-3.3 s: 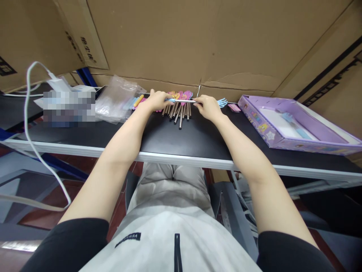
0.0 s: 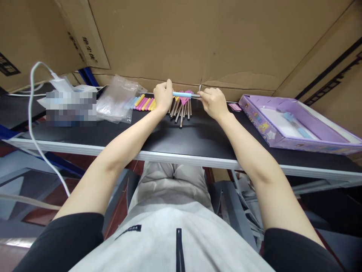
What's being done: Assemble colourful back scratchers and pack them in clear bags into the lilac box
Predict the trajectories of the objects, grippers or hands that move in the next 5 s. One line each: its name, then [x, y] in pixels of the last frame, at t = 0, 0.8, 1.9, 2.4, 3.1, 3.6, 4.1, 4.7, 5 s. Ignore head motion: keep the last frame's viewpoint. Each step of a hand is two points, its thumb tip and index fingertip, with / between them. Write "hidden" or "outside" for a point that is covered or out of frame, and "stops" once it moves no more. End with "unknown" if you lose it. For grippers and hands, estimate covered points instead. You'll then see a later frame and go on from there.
telescopic back scratcher with blue claw: [198, 96] [199, 98] [193, 101] [203, 107] stops
light blue handle grip: [182, 94] [185, 98] [186, 113] [204, 115] stops
left hand: [169, 76]/[173, 93] [182, 91]/[176, 101] [190, 103]/[185, 109] [176, 101]/[173, 107] [174, 108]/[173, 111] stops
right hand: [198, 97]/[195, 98] [198, 99]/[194, 100] [194, 105]/[187, 104] [207, 111]/[201, 106] [209, 112]/[204, 110] [207, 111]/[204, 108] [206, 113]/[198, 106] stops

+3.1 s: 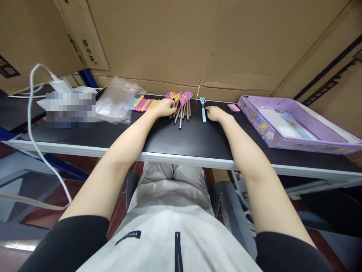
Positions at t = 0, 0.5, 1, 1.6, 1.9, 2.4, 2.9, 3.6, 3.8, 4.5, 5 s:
telescopic back scratcher with blue claw: [203, 108] [203, 108] [203, 108] [203, 108] [203, 108] [202, 108] [202, 110] [206, 102] [204, 103] [195, 96] [196, 94]
light blue handle grip: [204, 116] [204, 116] [204, 116] [203, 116] [204, 115] [202, 115] [194, 116] [191, 106] [189, 106] [181, 100] [183, 100]
left hand: [174, 109]/[172, 112] [174, 109]/[172, 111] [174, 109]/[172, 111] [174, 109]/[173, 112] [174, 109]/[173, 112] [174, 109]/[173, 111] [175, 109]/[174, 112] [186, 103]/[184, 104] [187, 109]/[189, 108] [179, 103]/[180, 104] [185, 102]/[184, 101]
right hand: [208, 113]/[203, 110] [206, 112]/[204, 108] [205, 114]/[198, 107] [204, 113]/[198, 106] [205, 112]/[200, 106] [203, 112]/[196, 108] [204, 113]/[197, 112] [196, 107]/[190, 106] [191, 107]/[187, 106] [195, 89]/[199, 95] [193, 86]/[199, 95]

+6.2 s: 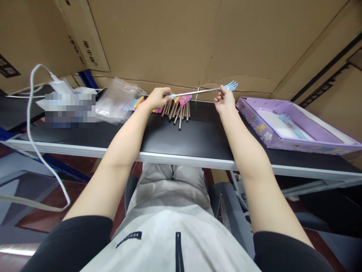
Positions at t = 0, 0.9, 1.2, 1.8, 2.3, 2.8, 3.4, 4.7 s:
light blue handle grip: [167, 97] [158, 94] [159, 92] [171, 96] [183, 99] [170, 93] [155, 91] [182, 98]
left hand: [170, 99]/[170, 100] [162, 95]/[162, 96] [161, 94]/[163, 94] [173, 98]/[175, 98] [183, 101]/[183, 102] [172, 95]/[174, 96] [155, 94]/[156, 94] [183, 99]/[181, 104]
right hand: [219, 78]/[222, 90] [235, 82]/[238, 92] [239, 78]/[240, 90] [212, 78]/[217, 94] [197, 80]/[202, 98] [214, 75]/[219, 90] [240, 85]/[242, 92] [196, 81]/[202, 98]

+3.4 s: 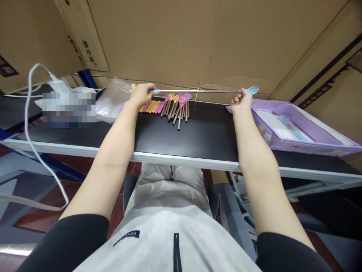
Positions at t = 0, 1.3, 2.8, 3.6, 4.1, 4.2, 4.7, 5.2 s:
telescopic back scratcher with blue claw: [203, 91] [194, 96] [210, 91] [198, 94] [201, 95] [202, 95] [197, 100] [190, 100]
light blue handle grip: [154, 91] [181, 98] [161, 94] [179, 99] [182, 103] [183, 106] [181, 113] [179, 118]
left hand: [155, 94]/[155, 94] [182, 99]/[180, 104] [162, 95]/[163, 97] [176, 101]/[176, 105] [185, 104]/[181, 109] [186, 106]/[182, 110] stops
right hand: [239, 86]/[241, 93] [195, 82]/[201, 98] [249, 89]/[250, 90] [201, 82]/[210, 97] [206, 77]/[211, 94] [206, 78]/[211, 94] [202, 88]/[208, 96] [191, 102]/[191, 100]

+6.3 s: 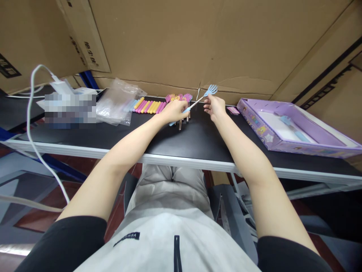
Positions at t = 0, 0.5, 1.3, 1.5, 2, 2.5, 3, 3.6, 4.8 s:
telescopic back scratcher with blue claw: [196, 103] [197, 103] [186, 104] [187, 105] [195, 107] [206, 107] [206, 113] [209, 113] [212, 113]
light blue handle grip: [180, 116] [181, 118] [179, 117] [185, 120] [199, 118] [211, 118] [210, 123] [212, 123] [215, 123]
right hand: [203, 92]/[206, 97] [205, 93]/[209, 98] [184, 108]/[184, 110] [184, 108]/[187, 110] [194, 109]/[195, 109] [205, 109]/[206, 109] [207, 116]/[206, 117] [208, 117]/[209, 115] [205, 115]/[207, 111]

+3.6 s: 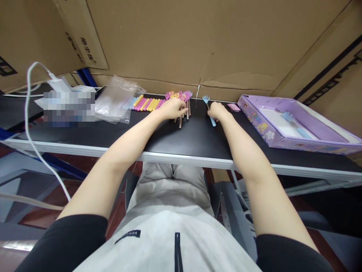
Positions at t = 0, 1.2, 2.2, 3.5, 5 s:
telescopic back scratcher with blue claw: [209, 110] [212, 110] [209, 102] stops
narrow clear plastic bag: hidden hidden [121, 103] [165, 66] [168, 94]
left hand: [185, 109]/[181, 114] [186, 109]/[181, 114] [136, 109]/[120, 96] [173, 78]/[160, 71] [156, 81]/[155, 81]
right hand: [208, 114]/[210, 112] [205, 113]/[208, 109] [197, 113]/[196, 112] [177, 101]/[178, 100] [180, 101]/[189, 106]

